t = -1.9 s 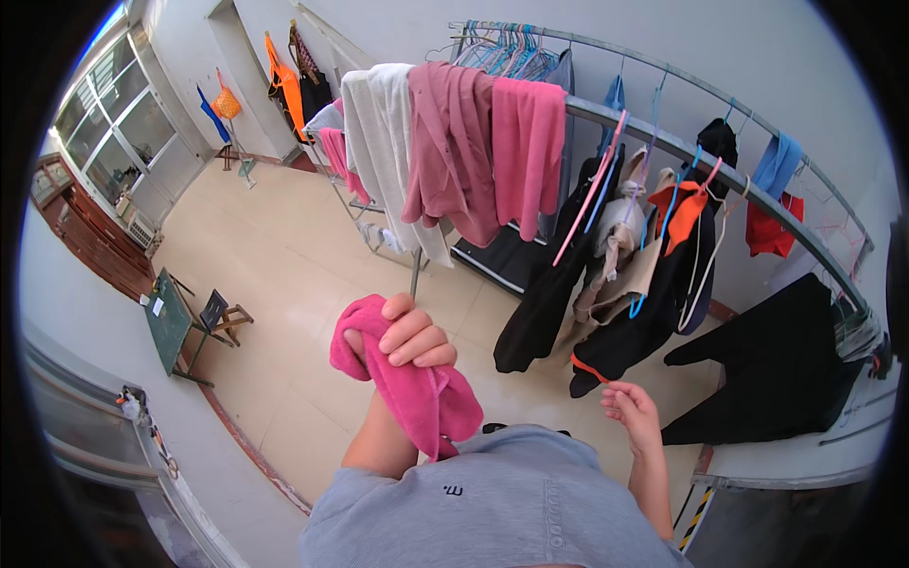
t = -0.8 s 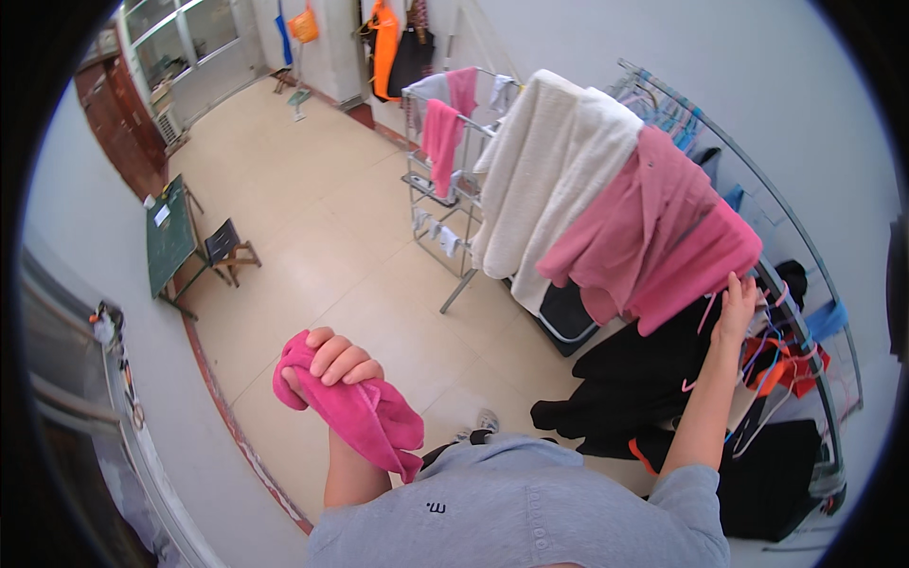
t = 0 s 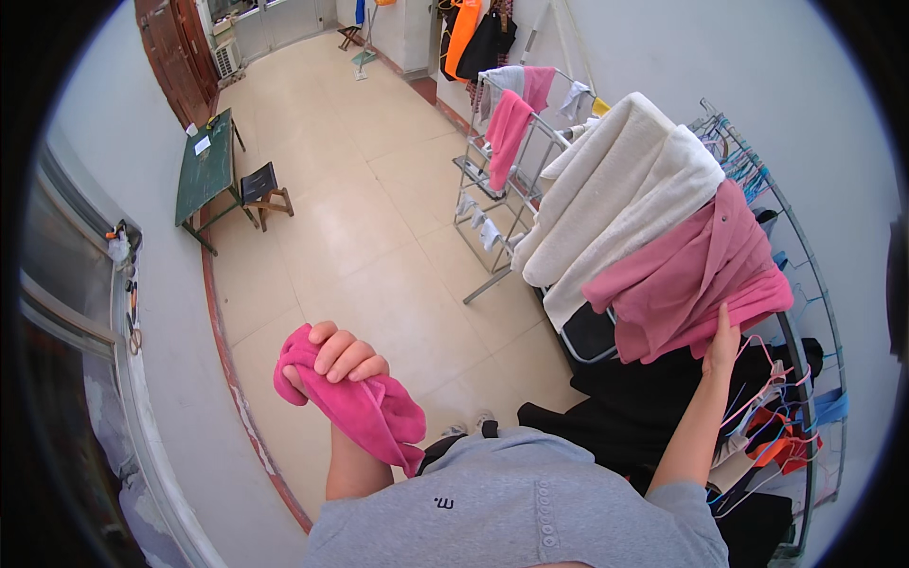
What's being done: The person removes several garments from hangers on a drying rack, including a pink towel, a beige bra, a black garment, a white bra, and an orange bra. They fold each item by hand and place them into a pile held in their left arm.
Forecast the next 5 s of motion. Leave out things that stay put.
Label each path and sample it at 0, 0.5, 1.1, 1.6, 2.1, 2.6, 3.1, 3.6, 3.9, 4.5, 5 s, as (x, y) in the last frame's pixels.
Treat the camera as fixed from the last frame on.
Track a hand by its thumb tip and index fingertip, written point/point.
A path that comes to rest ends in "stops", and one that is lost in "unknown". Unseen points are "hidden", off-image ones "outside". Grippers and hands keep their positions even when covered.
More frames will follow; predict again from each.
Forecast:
small bright pink cloth: (355, 402) (390, 378) (385, 380) (377, 384) (419, 380) (516, 402) (606, 415) (608, 427) (577, 433) (509, 404) (489, 394)
black garment on pink hanger: (660, 395) (660, 395) (660, 395) (660, 395) (660, 395) (660, 395) (660, 395) (660, 395) (660, 395) (687, 401) (688, 398)
black garment on light blue hanger: (691, 427) (691, 427) (691, 427) (691, 427) (691, 427) (691, 427) (691, 427) (691, 427) (691, 427) (715, 424) (715, 421)
left hand: (283, 373)/(308, 341) (318, 336)/(349, 311) (338, 350)/(358, 325) (335, 352)/(344, 331) (375, 314)/(399, 297) (597, 338)/(621, 332) (619, 327)/(640, 330) (602, 381)/(619, 356) (552, 386)/(571, 366) (459, 363)/(477, 346) (438, 352)/(453, 335)
right hand: (724, 304)/(724, 294) (611, 395)/(613, 384) (612, 419)/(617, 401) (598, 422)/(604, 404) (575, 459)/(586, 442) (597, 477)/(606, 464) (620, 494)/(628, 481) (710, 495)/(718, 479) (726, 426)/(754, 419) (708, 448)/(718, 429) (699, 451)/(709, 440)

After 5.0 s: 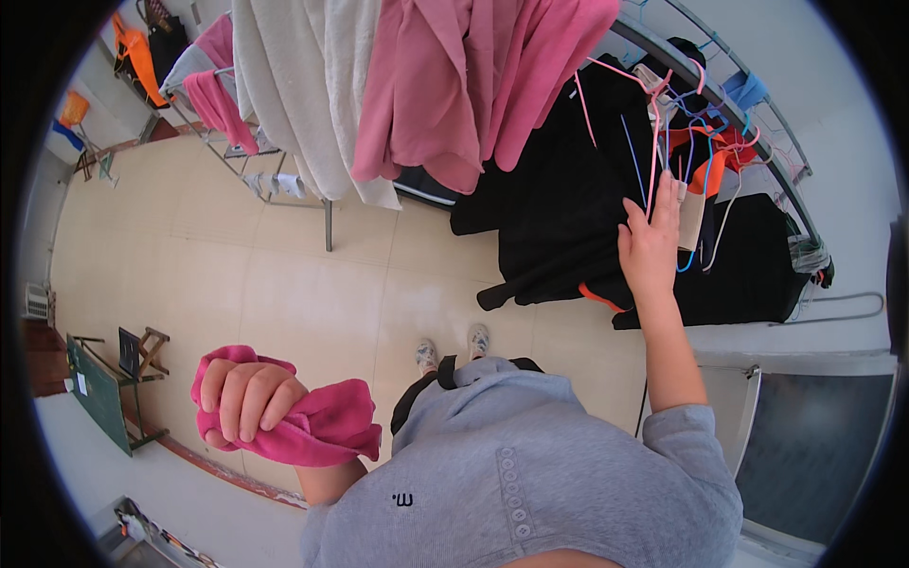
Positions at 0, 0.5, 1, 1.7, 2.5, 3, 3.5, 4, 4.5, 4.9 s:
small bright pink cloth: (298, 416) (315, 424) (376, 407) (572, 290) (514, 233) (532, 269) (530, 263) (519, 255) (514, 256) (507, 271)
black garment on pink hanger: (571, 173) (578, 163) (609, 167) (615, 164) (573, 172) (483, 187) (512, 170) (567, 150) (567, 140) (567, 140)
black garment on light blue hanger: (625, 177) (645, 187) (645, 187) (645, 187) (628, 186) (616, 170) (616, 170) (616, 170) (599, 165) (584, 158)
left hand: (214, 442)/(209, 412) (214, 446)/(201, 412) (240, 448)/(232, 392) (525, 217)/(596, 195) (500, 140)/(530, 152) (498, 158)/(553, 169) (496, 165)/(547, 170) (499, 169)/(535, 162) (493, 175)/(530, 161) (480, 196)/(527, 172)
right hand: (631, 222)/(633, 204) (600, 199)/(602, 182) (585, 250)/(586, 230) (604, 249)/(621, 230) (605, 239)/(632, 214) (487, 244)/(473, 257) (489, 208)/(447, 210) (511, 236)/(505, 229) (602, 222)/(635, 192) (591, 224)/(607, 199)

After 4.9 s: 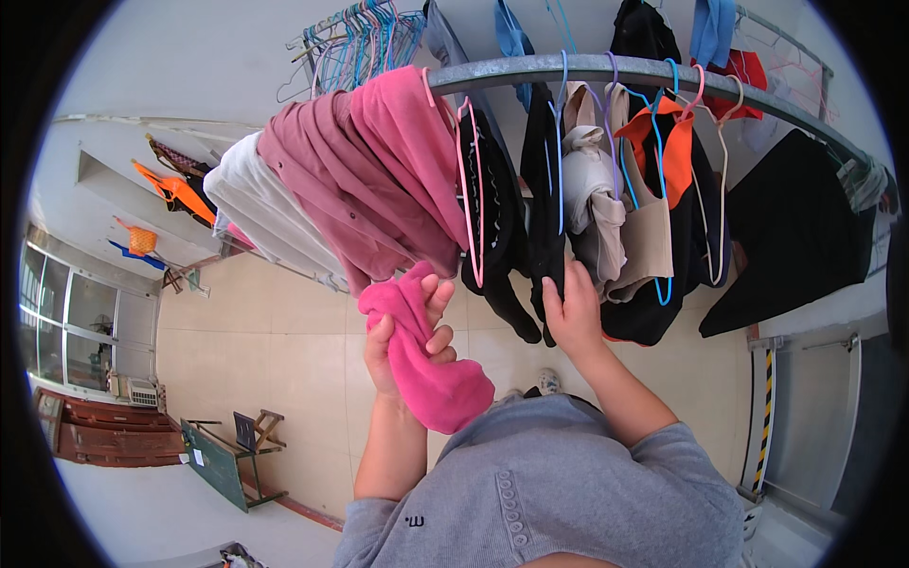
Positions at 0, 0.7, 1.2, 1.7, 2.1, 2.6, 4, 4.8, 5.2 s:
small bright pink cloth: (423, 362) (416, 360) (399, 371) (395, 369) (397, 382) (401, 382) (382, 393) (376, 396) (357, 399)
black garment on light blue hanger: (545, 206) (510, 220) stops
white and beige bras on purple hanger: (591, 185) (591, 185) (579, 194) (592, 192) (570, 192) (569, 196) (553, 186) (560, 195) (560, 195)
beige bra on bright blue hanger: (645, 234) (645, 234) (645, 234) (645, 234) (645, 234) (645, 234) (645, 234) (622, 241) (656, 240)
left hand: (382, 317)/(432, 276) (368, 330)/(428, 281) (343, 355)/(401, 301) (336, 354)/(392, 302) (333, 364)/(381, 311) (337, 365)/(389, 314) (327, 383)/(377, 329) (321, 387)/(365, 335) (306, 396)/(338, 338)
right hand: (546, 281)/(557, 249) (570, 271)/(588, 223) (616, 243)/(626, 211) (574, 285)/(577, 273) (575, 230)/(566, 228) (583, 182)/(568, 179) (553, 211)/(572, 161) (653, 211)/(653, 194) (719, 223)/(729, 206)

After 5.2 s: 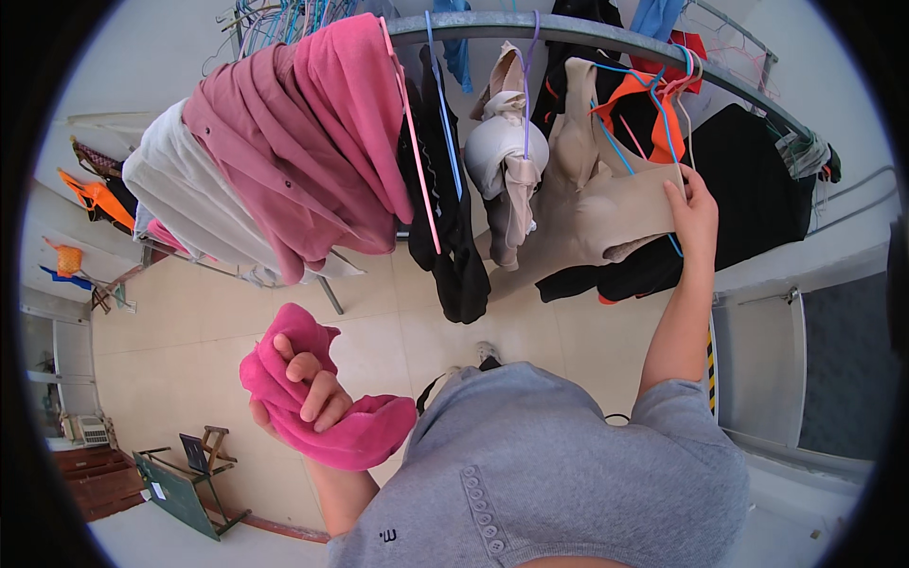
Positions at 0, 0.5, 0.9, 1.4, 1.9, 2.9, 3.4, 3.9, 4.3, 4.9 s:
small bright pink cloth: (315, 400) (328, 392) (331, 391) (334, 389) (341, 389) (342, 397) (357, 381) (411, 356) (735, 380) (770, 121)
left hand: (257, 407)/(283, 332) (264, 394)/(296, 319) (265, 392)/(302, 316) (270, 391)/(303, 316) (276, 392)/(312, 317) (284, 408)/(321, 330) (310, 424)/(360, 314) (444, 386)/(425, 288) (466, 467)/(506, 404) (563, 336)/(577, 303)
right hand: (668, 183)/(676, 168) (610, 246)/(629, 237) (602, 225)/(603, 226) (614, 265)/(621, 258) (595, 216)/(613, 200) (585, 206)/(611, 195) (585, 225)/(606, 210) (462, 418)/(456, 353) (789, 357)/(788, 292) (793, 114)/(783, 104)

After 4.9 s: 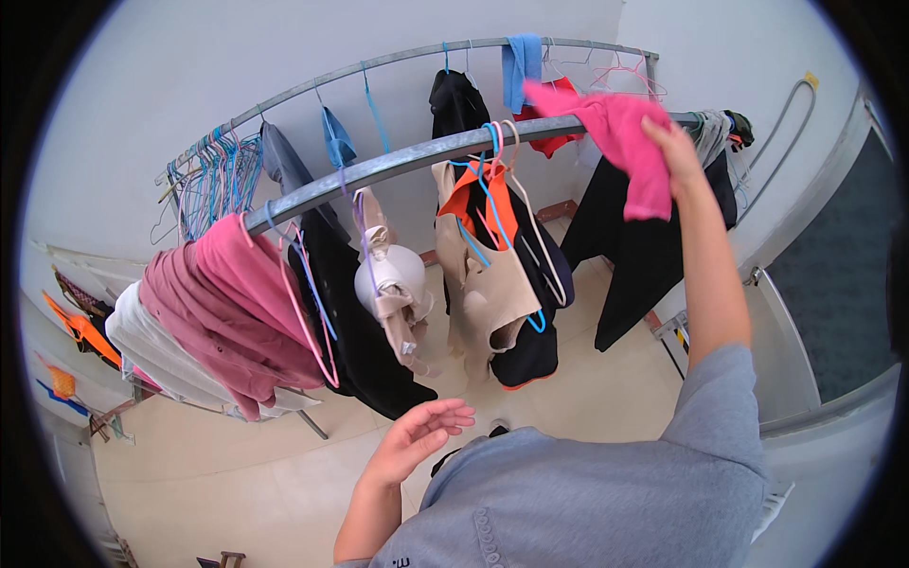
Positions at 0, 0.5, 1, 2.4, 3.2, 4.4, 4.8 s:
small bright pink cloth: (625, 139) (587, 162) stops
beige bra on bright blue hanger: (490, 284) (490, 284) (500, 292) (507, 309) (511, 314) (496, 307) (496, 303)
left hand: (446, 433)/(460, 402) (463, 321)/(461, 308) (477, 326)/(477, 298) (499, 377)/(506, 363) (495, 330)/(507, 330) (479, 311)/(487, 293) (479, 302)/(497, 296)
right hand: (649, 115)/(641, 110) (635, 256)/(625, 247) (494, 341)/(504, 317) (543, 334)/(536, 324) (519, 330)/(515, 319) (510, 329)/(507, 322) (519, 323)/(519, 305)

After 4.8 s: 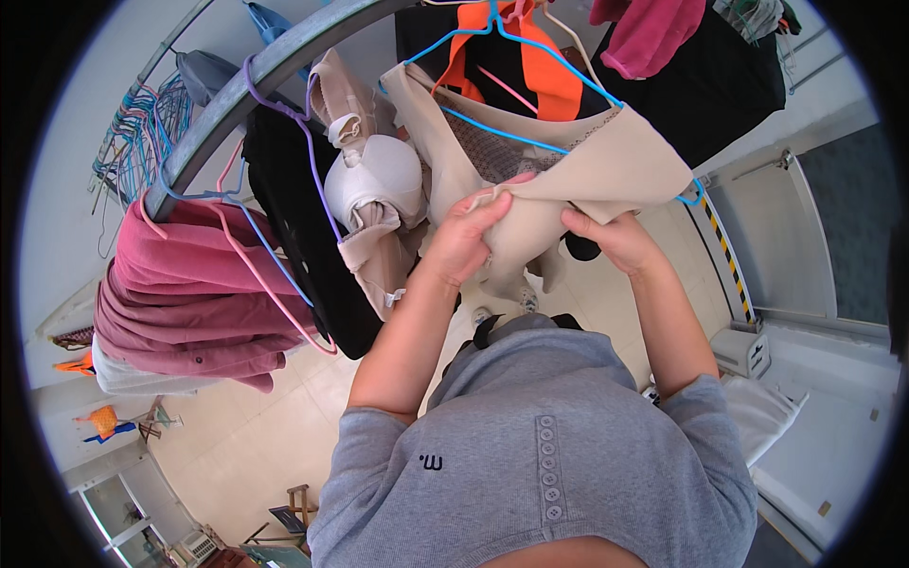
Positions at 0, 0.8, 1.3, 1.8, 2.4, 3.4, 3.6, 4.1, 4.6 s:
beige bra on bright blue hanger: (528, 192) (532, 190) (532, 189) (534, 185) (546, 194) (545, 199) (549, 197) (552, 189) (546, 184)
left hand: (506, 194)/(526, 178) (484, 186)/(492, 182) (488, 189)/(494, 184) (503, 201)/(500, 190) (523, 232)/(533, 210) (494, 186)/(494, 182) (505, 188)/(511, 185) (527, 226)/(522, 204) (514, 202)/(503, 177)
right hand: (562, 217)/(556, 188) (601, 192)/(571, 166) (553, 204)/(539, 179) (550, 203)/(541, 181) (591, 192)/(561, 173) (579, 230)/(568, 169) (586, 216)/(573, 159) (579, 205)/(564, 165) (579, 163)/(552, 155)

